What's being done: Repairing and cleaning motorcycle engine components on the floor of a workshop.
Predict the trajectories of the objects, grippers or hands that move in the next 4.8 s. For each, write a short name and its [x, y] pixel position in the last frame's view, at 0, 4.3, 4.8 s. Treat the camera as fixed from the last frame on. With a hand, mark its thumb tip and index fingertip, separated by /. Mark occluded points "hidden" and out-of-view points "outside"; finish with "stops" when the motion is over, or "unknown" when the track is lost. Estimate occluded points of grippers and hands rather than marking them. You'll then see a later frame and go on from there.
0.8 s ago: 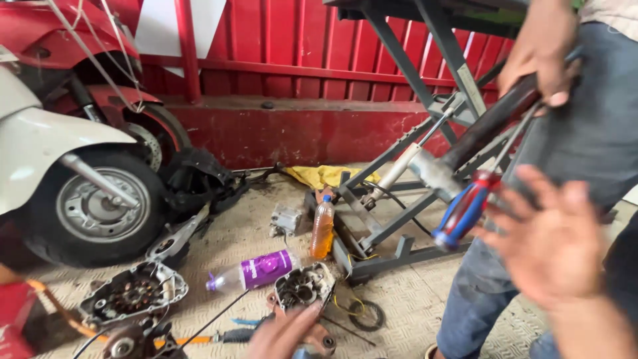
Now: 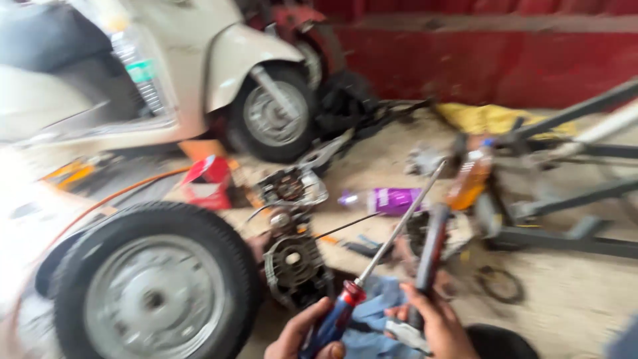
screwdriver with red and blue handle: [361, 281] [325, 279] [321, 277]
left hand: [343, 340]/[322, 307] [345, 286]/[330, 281] [343, 287]/[332, 276]

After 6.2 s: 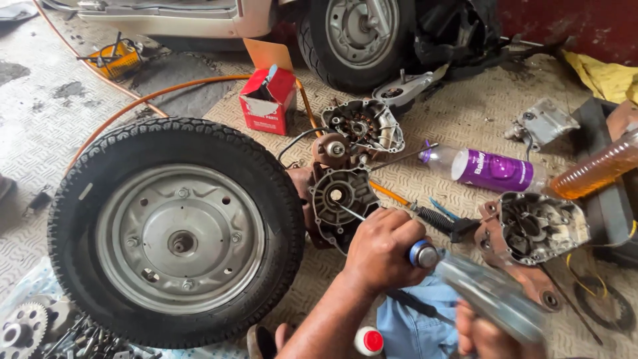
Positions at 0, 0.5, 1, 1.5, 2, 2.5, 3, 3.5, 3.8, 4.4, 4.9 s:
hammer with steel head and dark handle: [490, 301] [513, 315] [499, 250] [484, 257] [493, 269] stops
screwdriver with red and blue handle: [394, 235] [405, 240] [377, 235] [338, 257] [333, 277] [400, 259] stops
light blue cloth: [421, 321] [421, 321] [421, 321] [421, 321] outside outside [345, 223] [331, 211] [333, 223] [339, 224] [340, 227]
left hand: [427, 253]/[415, 240] [438, 260]/[432, 249] [413, 232]/[410, 228] [319, 228]/[326, 240] [308, 261]/[317, 267] [353, 230]/[341, 231] [347, 117]/[329, 130] [356, 129]/[332, 134] [356, 133]/[332, 139] [357, 137]/[332, 141] [352, 137]/[332, 141]
right hand: [474, 320]/[457, 301] [515, 314]/[496, 302] [472, 242]/[477, 232] [454, 262]/[456, 239] [449, 275]/[444, 260] [610, 236]/[568, 201] [340, 189]/[330, 195] [352, 214]/[355, 214] [344, 207]/[348, 200] [360, 223]/[366, 224] [349, 233]/[356, 209]

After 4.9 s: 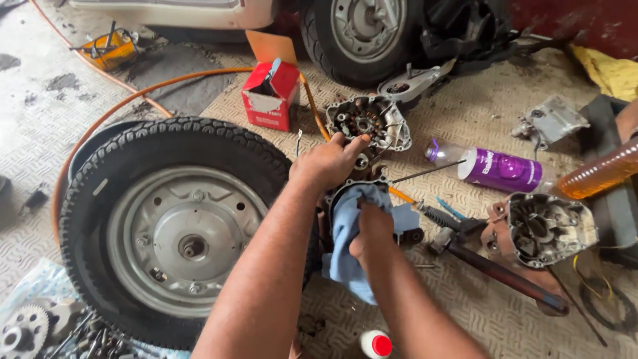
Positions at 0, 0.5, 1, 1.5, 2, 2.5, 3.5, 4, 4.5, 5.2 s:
light blue cloth: [359, 237] [382, 242] [370, 239] [442, 241] [407, 208] [378, 236] [350, 237] [376, 270] [369, 254] [357, 226]
left hand: [366, 138]/[342, 141] [371, 138]/[345, 137] [368, 137]/[346, 138] [368, 136]/[346, 136] [371, 137]/[346, 140] [370, 137]/[347, 138] [369, 141]/[345, 143] [370, 147]/[349, 147] [367, 144]/[349, 127] [278, 206]/[288, 194]
right hand: [355, 234]/[362, 209] [365, 227]/[367, 223] [353, 204]/[354, 201] [415, 209]/[421, 197] [370, 228]/[372, 222] [359, 218]/[361, 212] [355, 213]/[357, 211] [360, 220]/[363, 219] unknown

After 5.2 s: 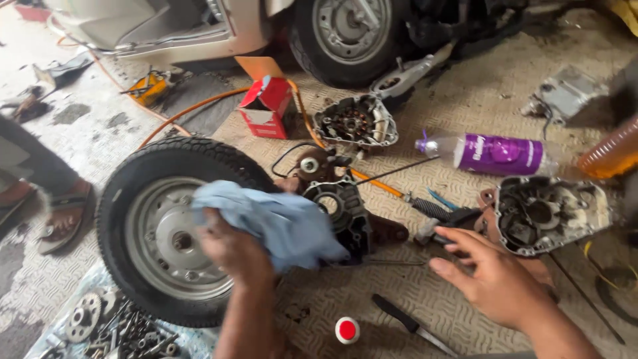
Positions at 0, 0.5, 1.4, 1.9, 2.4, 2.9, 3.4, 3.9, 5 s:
light blue cloth: [271, 223] [278, 217] [330, 251] [347, 231] [339, 227] [346, 232] [348, 228] [348, 242] [327, 217]
left hand: [215, 209]/[230, 198] [220, 188]/[235, 178] [297, 230]/[309, 238] [331, 195]/[334, 198] [307, 196]/[334, 196] [332, 204]/[338, 204] [326, 209]/[336, 197] [333, 212]/[331, 211] [333, 219]/[331, 219]
right hand: [430, 265]/[434, 227] [394, 277]/[397, 235] [405, 291]/[389, 256] [400, 260]/[396, 234] [363, 237]/[372, 215] [361, 246]/[370, 215] [377, 250]/[366, 218] [371, 253]/[373, 216] [372, 253]/[376, 215]

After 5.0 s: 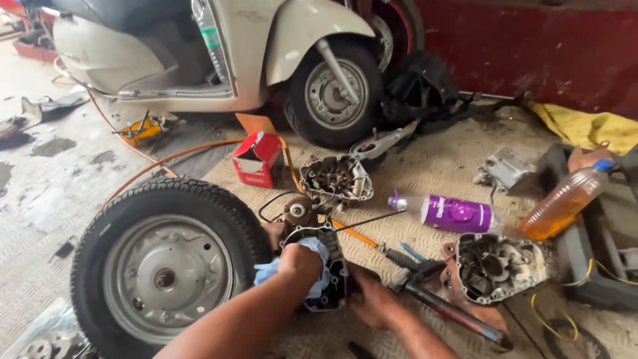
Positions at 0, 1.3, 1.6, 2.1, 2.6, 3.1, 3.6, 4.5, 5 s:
light blue cloth: [304, 264] [293, 311] [330, 266] [313, 261] [294, 257] [312, 275] [326, 290] [291, 307] [298, 318]
left hand: [310, 266]/[308, 266] [281, 306]/[278, 317] [266, 283]/[254, 298] [283, 191]/[280, 184] [284, 190]/[284, 213] [283, 191]/[289, 205] [293, 212]/[295, 209] [268, 194]/[269, 206] [271, 195]/[272, 206]
right hand: [347, 301]/[351, 263] [321, 257]/[321, 264] [337, 256]/[338, 252] [260, 215]/[279, 229] [248, 211]/[274, 233] [255, 208]/[280, 221] [324, 282]/[324, 278] [311, 269]/[311, 263] [310, 264]/[312, 260]

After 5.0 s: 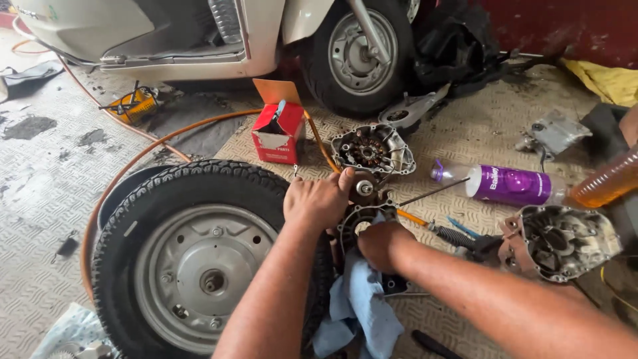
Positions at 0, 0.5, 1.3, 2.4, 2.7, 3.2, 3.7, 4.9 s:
light blue cloth: [361, 299] [364, 312] [560, 278] [462, 295] [449, 305] [445, 309] [442, 310] [429, 299]
left hand: [352, 171]/[340, 183] [357, 168]/[338, 177] [366, 177]/[345, 174] [424, 278]/[437, 281] [421, 277]/[409, 285] [419, 268]/[426, 278] [349, 229]/[345, 223] [305, 229]/[265, 194]
right hand: [367, 243]/[368, 239] [359, 244]/[365, 243] outside/[630, 222] [490, 288]/[462, 264] [449, 287]/[439, 272] [449, 284]/[458, 266] [408, 248]/[394, 230] [371, 246]/[365, 241]

